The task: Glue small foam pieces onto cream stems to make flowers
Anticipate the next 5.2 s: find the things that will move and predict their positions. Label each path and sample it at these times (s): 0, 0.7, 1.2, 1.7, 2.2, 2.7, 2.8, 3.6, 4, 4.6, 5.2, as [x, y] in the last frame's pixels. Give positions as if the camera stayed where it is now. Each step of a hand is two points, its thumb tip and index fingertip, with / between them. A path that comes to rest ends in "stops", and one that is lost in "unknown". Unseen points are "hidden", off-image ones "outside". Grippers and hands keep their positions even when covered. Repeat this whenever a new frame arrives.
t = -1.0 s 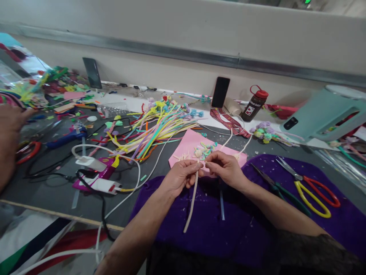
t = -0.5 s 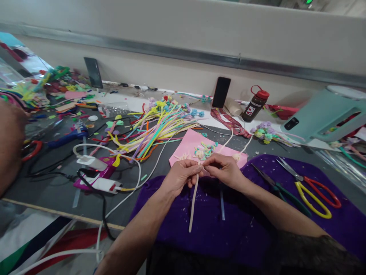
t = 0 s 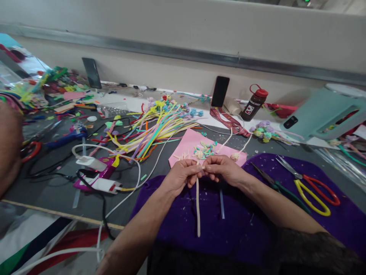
cream flower stem: [197, 196] [199, 199] [195, 198] [178, 198] [176, 196] [176, 193] [176, 193] [178, 196] [178, 197] stops
left hand: [202, 167]/[199, 173] [204, 169]/[202, 174] [203, 168]/[200, 176] [202, 170]/[199, 175] [201, 169]/[201, 178] [200, 169]/[204, 175] [201, 170]/[204, 176] [205, 174]/[206, 182] stops
right hand: [206, 169]/[206, 171] [209, 169]/[206, 171] [207, 169]/[206, 171] [216, 159]/[214, 162] [216, 157]/[215, 159] [217, 155]/[217, 156] [216, 159]/[215, 160] [212, 169]/[211, 172] stops

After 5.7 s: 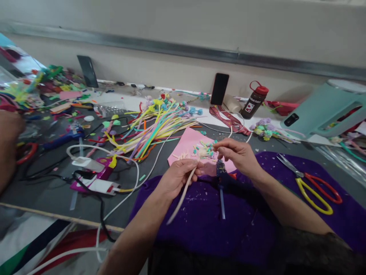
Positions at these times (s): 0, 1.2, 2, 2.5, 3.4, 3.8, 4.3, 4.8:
cream flower stem: [186, 189] [203, 185] [215, 199] [210, 197] [178, 186] [174, 177] [176, 178] [177, 178]
left hand: [199, 163]/[202, 167] [199, 164]/[200, 161] [201, 167]/[198, 166] [199, 163]/[199, 166] [182, 155]/[183, 156] [179, 153]/[181, 154] [180, 153]/[182, 154] [183, 154]/[184, 155]
right hand: [220, 151]/[214, 150] [203, 172]/[206, 178] [201, 175]/[201, 181] [200, 175]/[200, 181] [217, 154]/[215, 156] [204, 160]/[201, 161] [190, 164]/[191, 161] [195, 160]/[192, 156]

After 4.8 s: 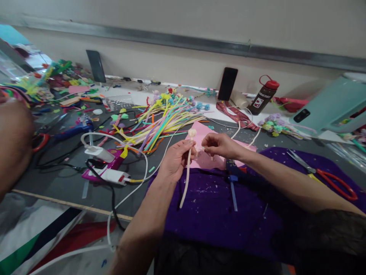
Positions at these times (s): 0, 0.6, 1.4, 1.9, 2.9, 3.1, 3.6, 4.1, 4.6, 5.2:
cream flower stem: [188, 168] [192, 171] [200, 178] [202, 179] [203, 180] [205, 179] [211, 184] [213, 184] [211, 184] [210, 184]
small cream foam piece: [202, 148] [206, 145] [216, 149] [215, 154] [214, 155] [214, 155] [221, 151] [216, 150] [215, 152] [216, 154]
left hand: [194, 143]/[195, 145] [200, 146]/[200, 147] [206, 150]/[207, 151] [209, 151]/[209, 153] [213, 155]/[212, 158] [213, 154]/[212, 157] [210, 153]/[211, 155] [212, 154]/[214, 158] [214, 155]/[210, 161] [214, 155]/[210, 160]
right hand: [205, 151]/[202, 148] [209, 147]/[209, 147] [218, 148]/[216, 153] [217, 154]/[217, 159] [214, 159]/[216, 165] [215, 158]/[218, 163] [221, 155]/[222, 153] [217, 154]/[217, 154] [217, 155]/[218, 157] [220, 155]/[219, 159]

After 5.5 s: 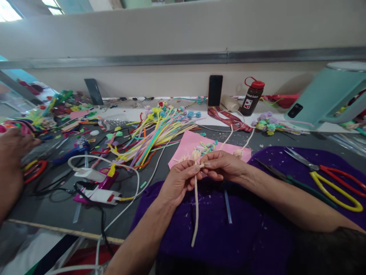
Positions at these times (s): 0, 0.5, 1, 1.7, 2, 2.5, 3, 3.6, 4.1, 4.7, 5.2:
cream flower stem: [196, 197] [197, 195] [194, 189] [198, 196] [198, 199] [198, 200] [202, 203] stops
blue hot glue gun: [226, 186] [226, 186] [226, 186] [245, 159] [252, 162] [236, 185] [240, 184] [239, 183] [237, 182] [235, 182] [234, 182]
left hand: [200, 166]/[199, 171] [202, 166]/[199, 171] [196, 162]/[194, 167] [201, 164]/[199, 172] [200, 165]/[199, 171] [205, 169]/[200, 173] [204, 167]/[204, 175] [206, 168]/[207, 179] stops
right hand: [205, 164]/[204, 168] [204, 166]/[204, 170] [228, 167]/[231, 167] [248, 168]/[240, 162] [253, 174]/[243, 169] [245, 203]/[234, 188] [250, 202]/[236, 193] [244, 196]/[234, 197] [243, 194]/[236, 199] [244, 196]/[239, 203] [243, 196]/[242, 203]

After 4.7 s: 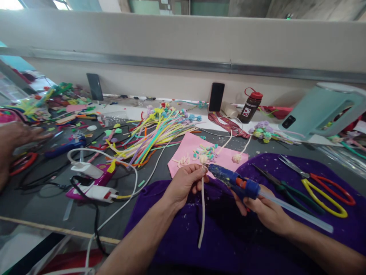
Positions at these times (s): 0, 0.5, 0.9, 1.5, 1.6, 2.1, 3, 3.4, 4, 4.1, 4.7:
cream flower stem: [203, 200] [202, 200] [202, 200] [199, 196] [200, 195] [202, 203] [188, 214] [182, 206] stops
blue hot glue gun: [236, 183] [236, 182] [235, 182] [231, 183] [231, 183] [227, 194] stops
left hand: [207, 169]/[207, 178] [208, 169]/[207, 178] [208, 169]/[207, 179] [203, 165]/[202, 175] [203, 165]/[202, 175] [209, 171]/[207, 181] [211, 177]/[212, 184] [212, 179]/[213, 186] [212, 181]/[212, 188] stops
right hand: [244, 196]/[238, 204] [243, 196]/[242, 204] [241, 196]/[238, 200] [238, 196]/[237, 184] [236, 195]/[236, 184] [238, 188]/[232, 180] [228, 165]/[225, 167] [225, 172]/[222, 174] [222, 177]/[218, 178] [222, 178]/[218, 178] [225, 178]/[218, 180]

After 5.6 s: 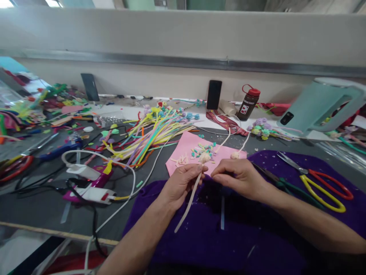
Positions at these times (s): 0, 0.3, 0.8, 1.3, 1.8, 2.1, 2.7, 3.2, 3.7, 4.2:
cream flower stem: [193, 193] [197, 190] [201, 194] [200, 198] [201, 199] [201, 200] [201, 204] [204, 204] [201, 198] [210, 197]
left hand: [203, 167]/[206, 171] [203, 168]/[206, 168] [206, 172]/[205, 171] [205, 171]/[203, 175] [204, 172]/[202, 176] [203, 172]/[201, 176] [208, 177]/[207, 181] [210, 179]/[209, 181] [206, 172]/[203, 166] [207, 170]/[207, 169]
right hand: [217, 178]/[214, 181] [204, 180]/[201, 185] [202, 181]/[204, 191] [201, 183]/[204, 191] [200, 184]/[203, 192] [201, 186]/[204, 192] [209, 179]/[204, 166] [210, 176]/[205, 166] [205, 181]/[204, 183] [208, 181]/[208, 183]

